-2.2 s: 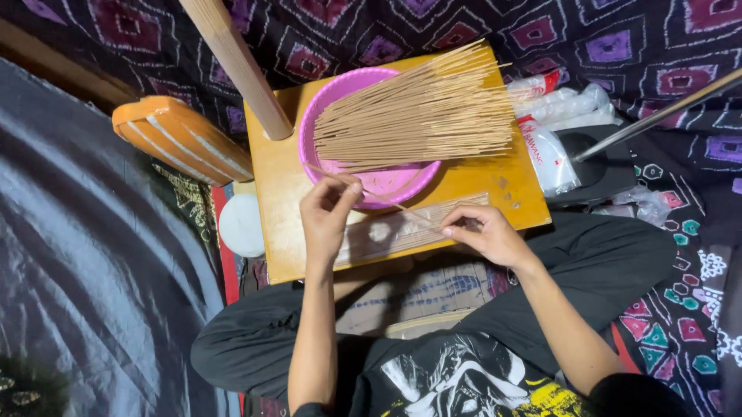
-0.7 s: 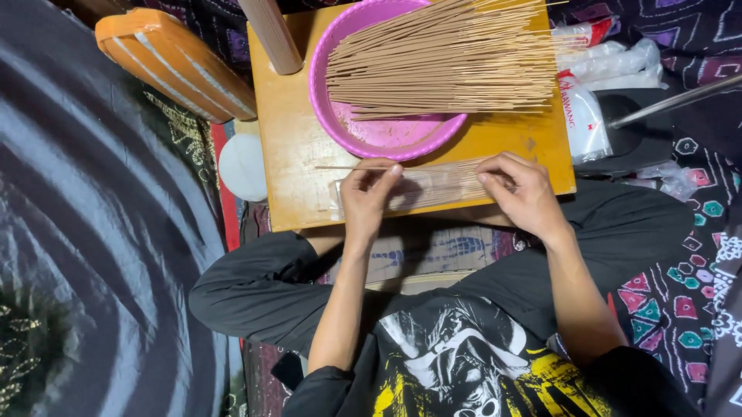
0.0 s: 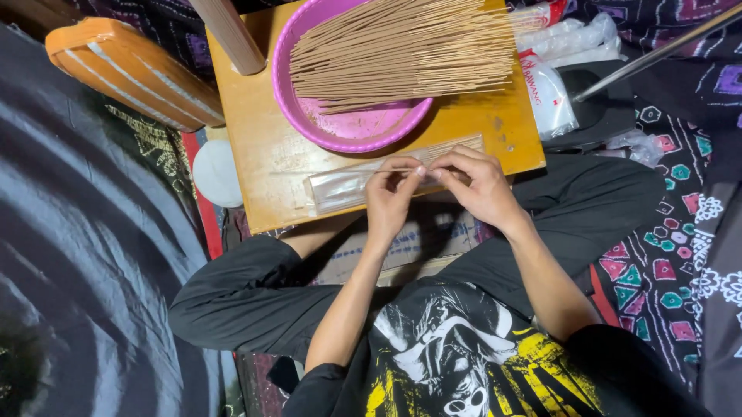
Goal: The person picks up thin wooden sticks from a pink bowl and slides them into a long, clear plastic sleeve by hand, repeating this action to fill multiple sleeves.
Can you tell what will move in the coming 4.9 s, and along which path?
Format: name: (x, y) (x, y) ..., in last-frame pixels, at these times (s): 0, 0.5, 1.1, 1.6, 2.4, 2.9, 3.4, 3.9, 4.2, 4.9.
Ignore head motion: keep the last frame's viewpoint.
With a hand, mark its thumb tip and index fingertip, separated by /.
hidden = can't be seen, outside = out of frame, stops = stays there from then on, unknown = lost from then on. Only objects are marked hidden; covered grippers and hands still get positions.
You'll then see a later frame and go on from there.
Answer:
thin wooden stick: (369, 171) (460, 154) (575, 155) (476, 165) (445, 169) (460, 161) (449, 164) stops
left hand: (424, 172)/(420, 165) (388, 158)/(388, 160) (469, 153)/(463, 149) (389, 183)/(387, 169) (376, 195)/(377, 185) (381, 196)/(379, 184) stops
right hand: (437, 172)/(429, 171) (547, 158)/(541, 156) (638, 169)/(636, 156) (562, 156)/(560, 147) (526, 155)/(522, 153) (531, 148)/(537, 137) (533, 153)/(531, 145) (539, 154)/(537, 147) (537, 152)/(534, 145) (530, 155)/(531, 148)

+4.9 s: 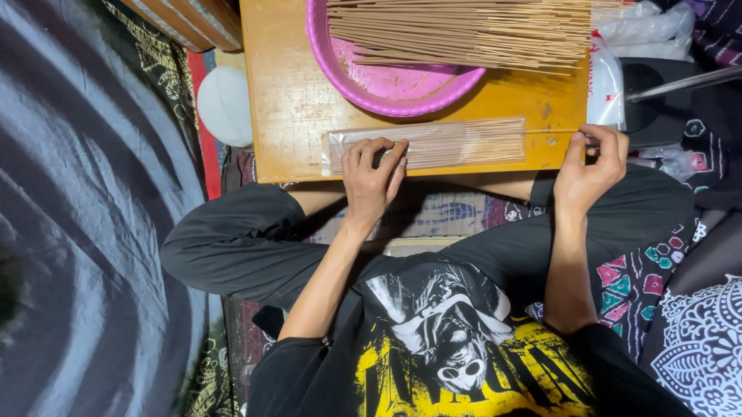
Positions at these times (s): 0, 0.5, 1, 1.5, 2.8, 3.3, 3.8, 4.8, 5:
thin wooden stick: (487, 133) (452, 135) (440, 135) hidden hidden hidden hidden hidden hidden
left hand: (404, 160)/(402, 140) (400, 158)/(399, 140) (407, 155)/(409, 141) (409, 157)/(412, 143) (420, 164)/(426, 149) (422, 164)/(425, 147) (435, 171)/(435, 149) (431, 190)/(434, 147) (427, 193)/(434, 150)
right hand: (577, 136)/(581, 129) (546, 137)/(546, 129) (529, 133)/(526, 129) (531, 127)/(529, 121) (524, 144)/(520, 148) (435, 161)/(436, 152) (469, 163)/(469, 154) (433, 171)/(437, 152) (429, 173)/(435, 151)

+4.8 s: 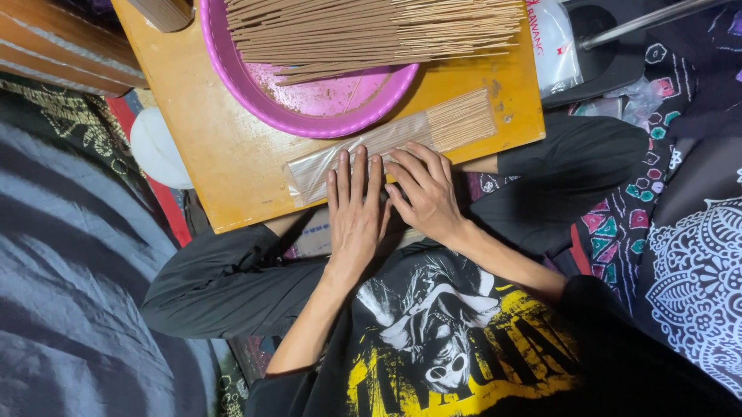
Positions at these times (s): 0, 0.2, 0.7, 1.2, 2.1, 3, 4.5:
left hand: (390, 196)/(379, 155) (387, 199)/(380, 158) (384, 203)/(379, 156) (387, 201)/(378, 157) (389, 199)/(372, 161) (400, 165)/(387, 137) (395, 108)/(389, 99)
right hand: (384, 181)/(383, 161) (379, 187)/(379, 163) (418, 172)/(424, 143) (485, 148)/(504, 104) (369, 206)/(364, 174) (424, 61)/(426, 62) (405, 112)/(397, 111)

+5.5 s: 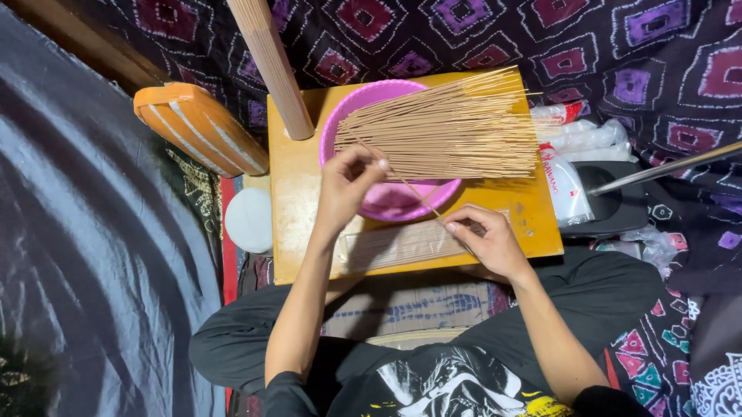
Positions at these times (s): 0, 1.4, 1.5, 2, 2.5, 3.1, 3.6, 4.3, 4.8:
thin wooden stick: (413, 191) (448, 156) (441, 160) (435, 189) (446, 157) (441, 114) (464, 180) (506, 195) (489, 222)
left hand: (387, 163)/(381, 163) (454, 216)/(453, 196) (461, 220)/(456, 209) (426, 145)/(419, 138) (418, 192)/(415, 169) (408, 217)/(407, 210) (370, 221)/(370, 219) (410, 219)/(409, 220) (396, 246)/(396, 245)
right hand: (450, 231)/(443, 227) (456, 227)/(455, 217) (449, 231)/(450, 219) (447, 252)/(445, 245) (438, 232)/(434, 225) (409, 202)/(411, 191) (443, 193)/(439, 185) (464, 211)/(465, 199) (532, 212)/(531, 202)

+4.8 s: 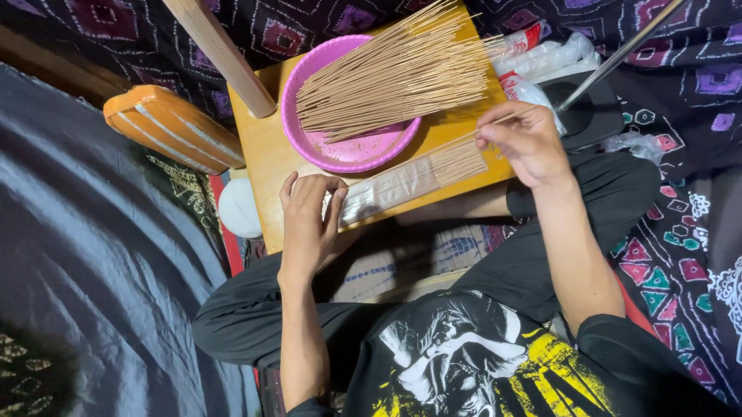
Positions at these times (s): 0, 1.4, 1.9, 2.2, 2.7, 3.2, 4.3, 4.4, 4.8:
thin wooden stick: (438, 148) (440, 103) (374, 109) (399, 103) (392, 84) (406, 90) (458, 106) (451, 111) (429, 115)
left hand: (345, 189)/(347, 190) (358, 153)/(362, 154) (324, 148)/(329, 151) (359, 146)/(368, 150) (371, 151)/(377, 148) (376, 153)/(384, 153) (372, 144)/(375, 147) (369, 146)/(372, 150) (386, 156)/(392, 157)
right hand: (485, 131)/(483, 121) (388, 145)/(387, 137) (517, 51)/(501, 60) (388, 122)/(384, 118) (379, 111)/(377, 110) (407, 76)/(405, 70) (438, 124)/(435, 118) (466, 109)/(462, 103) (408, 138)/(407, 129)

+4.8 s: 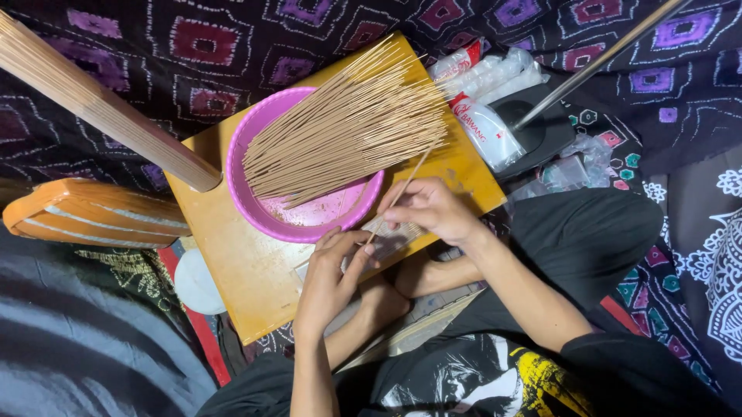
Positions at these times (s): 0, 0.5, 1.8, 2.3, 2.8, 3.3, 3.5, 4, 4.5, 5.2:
thin wooden stick: (401, 192) (355, 171) (340, 196) (353, 160) (337, 202) (302, 224) (307, 223) (345, 208) (303, 252) (335, 222)
left hand: (369, 247)/(375, 243) (360, 246)/(373, 246) (257, 122)/(271, 115) (385, 221)/(380, 211) (248, 192)/(257, 195) (362, 214)/(356, 208) (349, 213)/(343, 207) (265, 241)/(261, 236) (358, 225)/(351, 220) (281, 256)/(275, 252)
right hand: (385, 219)/(381, 208) (425, 139)/(403, 142) (394, 264)/(390, 258) (388, 228)/(387, 219) (405, 210)/(396, 205) (370, 218)/(360, 215) (377, 210)/(366, 209) (409, 193)/(403, 187) (363, 222)/(354, 225) (400, 197)/(394, 192)

